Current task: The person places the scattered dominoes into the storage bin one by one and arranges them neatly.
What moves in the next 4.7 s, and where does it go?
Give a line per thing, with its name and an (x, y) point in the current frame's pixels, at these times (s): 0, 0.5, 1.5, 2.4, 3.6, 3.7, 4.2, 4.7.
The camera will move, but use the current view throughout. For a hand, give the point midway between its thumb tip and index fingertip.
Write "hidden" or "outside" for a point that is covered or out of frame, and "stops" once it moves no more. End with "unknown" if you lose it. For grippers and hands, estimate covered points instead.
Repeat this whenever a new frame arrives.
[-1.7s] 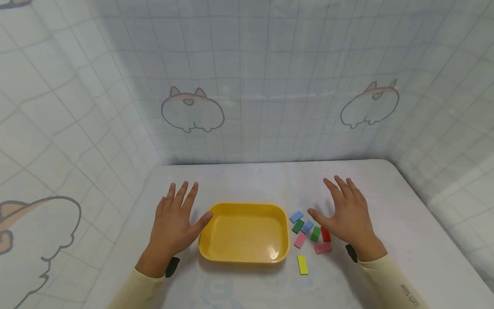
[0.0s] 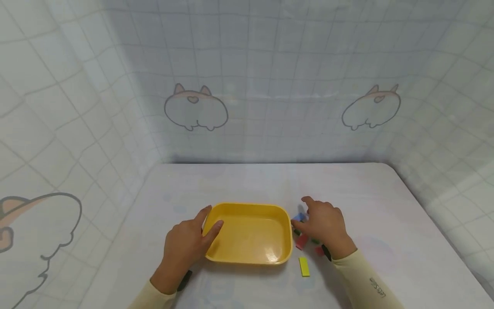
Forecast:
blue domino: (298, 218) (298, 218) (299, 216) (302, 207) (254, 195) (247, 197) (229, 207) (227, 217)
right hand: (293, 213) (290, 216) (291, 216) (296, 203) (245, 194) (239, 196) (223, 210) (222, 225)

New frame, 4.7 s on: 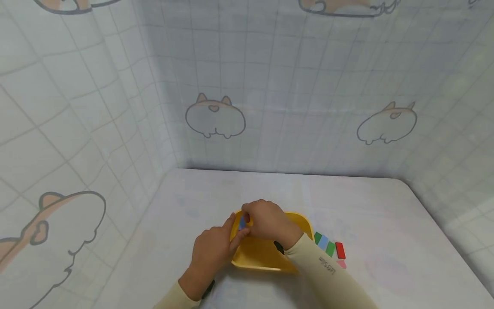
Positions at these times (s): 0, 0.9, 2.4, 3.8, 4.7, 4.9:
blue domino: (242, 222) hidden (246, 232) stops
right hand: (238, 230) (239, 233) (246, 226) (316, 223) (312, 233) (311, 233)

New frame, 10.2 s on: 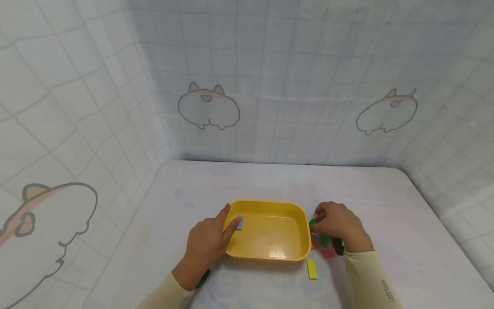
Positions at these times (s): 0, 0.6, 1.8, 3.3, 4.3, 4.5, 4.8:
green domino: (313, 222) (313, 223) (313, 207) (280, 196) (249, 215) (249, 217) (250, 221)
right hand: (307, 225) (308, 224) (309, 203) (274, 195) (242, 216) (241, 220) (242, 224)

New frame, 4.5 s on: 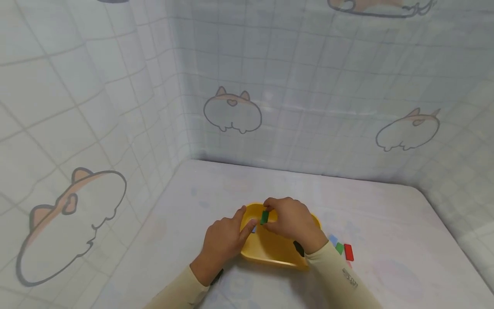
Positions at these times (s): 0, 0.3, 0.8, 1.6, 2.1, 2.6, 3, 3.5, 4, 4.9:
green domino: (265, 217) (265, 221) (267, 225) (261, 226) stops
right hand: (258, 219) (257, 223) (259, 225) (254, 226) (252, 227) (252, 224) (267, 219) (303, 209) (329, 214) (334, 230)

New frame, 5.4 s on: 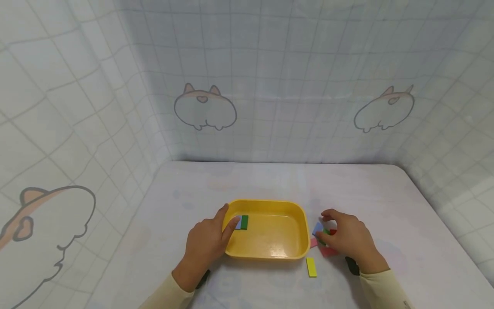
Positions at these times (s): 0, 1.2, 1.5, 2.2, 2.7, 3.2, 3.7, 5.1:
blue domino: (318, 228) (318, 229) (318, 229) (318, 229) (318, 228) (318, 227) (317, 228) (309, 203)
right hand: (314, 227) (312, 230) (312, 231) (312, 231) (311, 231) (311, 229) (310, 229) (301, 204)

